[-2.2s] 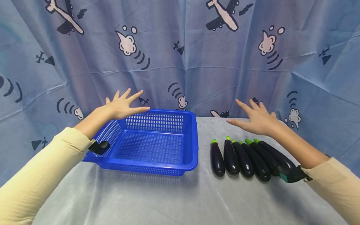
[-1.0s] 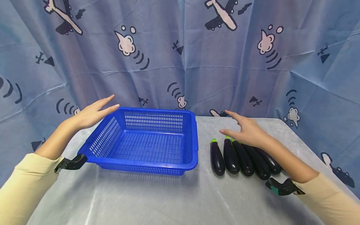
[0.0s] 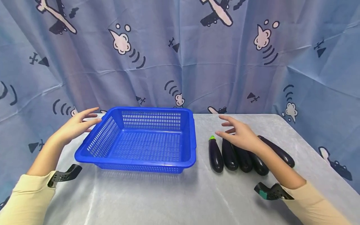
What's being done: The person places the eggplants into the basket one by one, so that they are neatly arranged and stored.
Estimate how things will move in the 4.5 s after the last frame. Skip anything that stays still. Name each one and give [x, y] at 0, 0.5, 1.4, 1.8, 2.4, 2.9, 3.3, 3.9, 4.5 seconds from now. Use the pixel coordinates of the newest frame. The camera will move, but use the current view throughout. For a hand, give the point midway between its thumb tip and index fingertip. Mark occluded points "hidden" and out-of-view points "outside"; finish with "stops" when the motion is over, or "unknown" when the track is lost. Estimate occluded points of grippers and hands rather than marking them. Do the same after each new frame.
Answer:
dark purple eggplant: [215, 155] [215, 155] [215, 155] [215, 155] [209, 153] [208, 153] [209, 152] [210, 149] [212, 145]
left hand: [107, 114] [104, 119] [106, 125] [103, 128] stops
right hand: [224, 124] [221, 127] [218, 135] [215, 139] [211, 145] [210, 146] [210, 146] [211, 143] [216, 137]

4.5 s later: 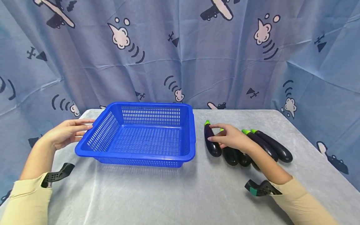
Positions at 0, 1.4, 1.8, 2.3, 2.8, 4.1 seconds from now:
dark purple eggplant: [212, 140] [216, 127] [214, 123] [209, 118] [204, 114] [183, 107]
right hand: [215, 133] [220, 120] [219, 116] [214, 111] [208, 107] [187, 101]

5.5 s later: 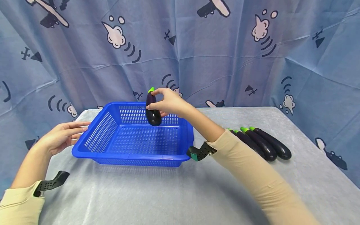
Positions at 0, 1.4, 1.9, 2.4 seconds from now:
dark purple eggplant: [152, 108] [132, 115] [128, 119] [126, 121]
right hand: [156, 101] [135, 107] [130, 112] [128, 115]

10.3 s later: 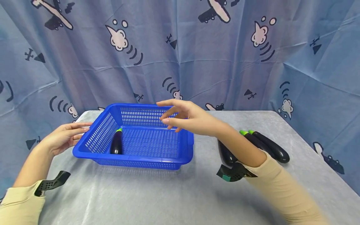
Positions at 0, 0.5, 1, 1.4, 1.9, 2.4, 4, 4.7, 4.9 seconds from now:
dark purple eggplant: [226, 151] [226, 151] [226, 151] [226, 151] [226, 151] [226, 151] [223, 148] [216, 148] [216, 148]
right hand: [167, 113] [189, 112] [205, 113] [214, 117] [223, 124] [226, 125] [224, 139] [220, 144] [219, 144]

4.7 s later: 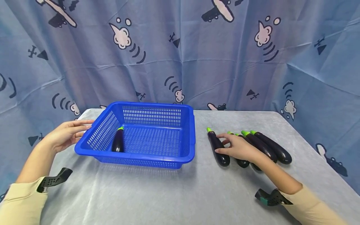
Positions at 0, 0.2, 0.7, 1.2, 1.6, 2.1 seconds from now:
dark purple eggplant: [218, 148] [218, 148] [217, 148] [217, 145] [219, 139] [220, 133]
right hand: [222, 144] [221, 144] [220, 144] [221, 140] [224, 133] [227, 128]

